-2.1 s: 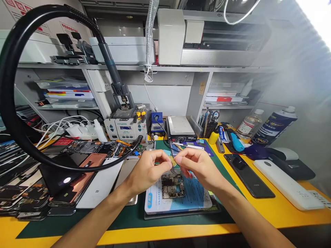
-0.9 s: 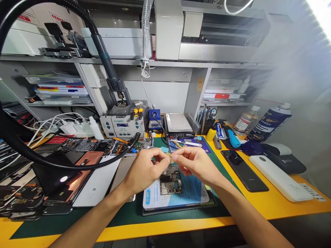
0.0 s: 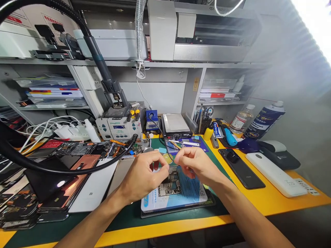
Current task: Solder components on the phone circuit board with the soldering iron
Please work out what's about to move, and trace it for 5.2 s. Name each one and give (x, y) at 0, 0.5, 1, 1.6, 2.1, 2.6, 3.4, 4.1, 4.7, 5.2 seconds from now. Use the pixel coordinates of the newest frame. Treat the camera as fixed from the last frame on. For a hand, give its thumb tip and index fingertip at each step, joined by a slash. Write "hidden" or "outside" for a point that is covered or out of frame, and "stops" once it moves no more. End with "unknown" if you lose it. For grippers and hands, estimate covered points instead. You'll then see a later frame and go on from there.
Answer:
grey soldering iron: (153, 118) (153, 118) (153, 118) (153, 118) hidden hidden (189, 114) (190, 130) (190, 152) (193, 154)
thin solder wire: (171, 164) (172, 166) (171, 164) (131, 134) (132, 132) (134, 134) (134, 135) (150, 146) (155, 163) (155, 167)
left hand: (173, 166)/(168, 163) (173, 167)/(168, 165) (172, 166)/(168, 163) (130, 125)/(129, 124) (127, 122)/(126, 121) (130, 124)/(129, 123) (131, 125)/(130, 123) (148, 137)/(148, 136) (162, 158)/(151, 165) (157, 164)/(150, 174)
right hand: (167, 160)/(165, 156) (170, 161)/(167, 159) (170, 160)/(169, 160) (148, 146)/(150, 139) unknown

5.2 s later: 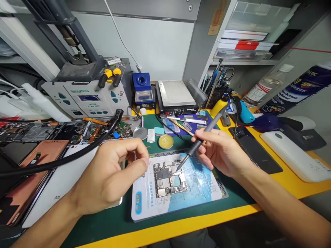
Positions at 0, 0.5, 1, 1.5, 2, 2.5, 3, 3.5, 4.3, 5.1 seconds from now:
grey soldering iron: (203, 137) (204, 133) stops
left hand: (152, 159)/(141, 174) (147, 154)/(141, 171) (138, 163)/(136, 176) (137, 162)/(139, 178) (136, 161)/(139, 176) (139, 161)/(139, 178) (140, 162)/(140, 179) (141, 161)/(140, 178) stops
right hand: (188, 133)/(195, 142) (192, 133)/(194, 138) (190, 142)/(197, 138) (189, 142)/(198, 141) (188, 142)/(198, 141) (189, 142)/(199, 141) (187, 141)/(198, 141) (188, 140)/(199, 143) (191, 137)/(196, 142) (188, 139)/(197, 143)

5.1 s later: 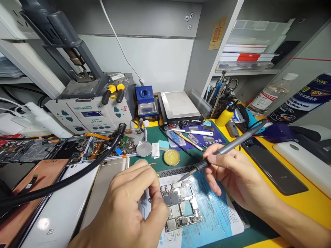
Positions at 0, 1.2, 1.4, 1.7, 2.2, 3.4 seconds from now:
grey soldering iron: (220, 153) (221, 153) (222, 154) (221, 151) (226, 164) (226, 170)
left hand: (148, 184)/(149, 209) (150, 181)/(149, 203) (151, 181)/(149, 203) (148, 180)/(148, 203) (142, 184)/(145, 207) (141, 209)/(149, 215)
right hand: (199, 160)/(208, 162) (200, 162)/(205, 160) (202, 164)/(205, 162) (201, 155)/(210, 163) (193, 175)/(205, 171) (189, 173)/(206, 176)

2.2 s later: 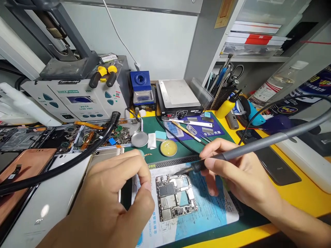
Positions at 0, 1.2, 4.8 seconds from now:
grey soldering iron: (228, 156) (227, 161) (244, 196)
left hand: (136, 175)/(139, 198) (135, 200)/(144, 205) (140, 207)/(158, 197)
right hand: (191, 166)/(203, 162) (187, 165)/(204, 167) (214, 195)/(216, 199)

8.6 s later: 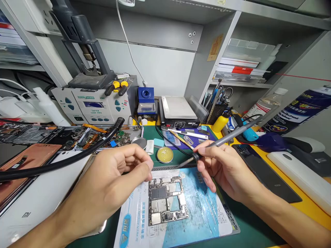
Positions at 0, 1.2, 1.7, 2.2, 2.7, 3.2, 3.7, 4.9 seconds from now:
grey soldering iron: (211, 147) (219, 153) stops
left hand: (152, 159)/(149, 174) (153, 164)/(153, 181) (151, 167)/(153, 181) (152, 167)/(154, 182) (152, 166)/(153, 183) (152, 167)/(153, 183) (153, 166)/(154, 185) (156, 170)/(153, 186)
right hand: (192, 152)/(196, 155) (195, 162)/(198, 159) stops

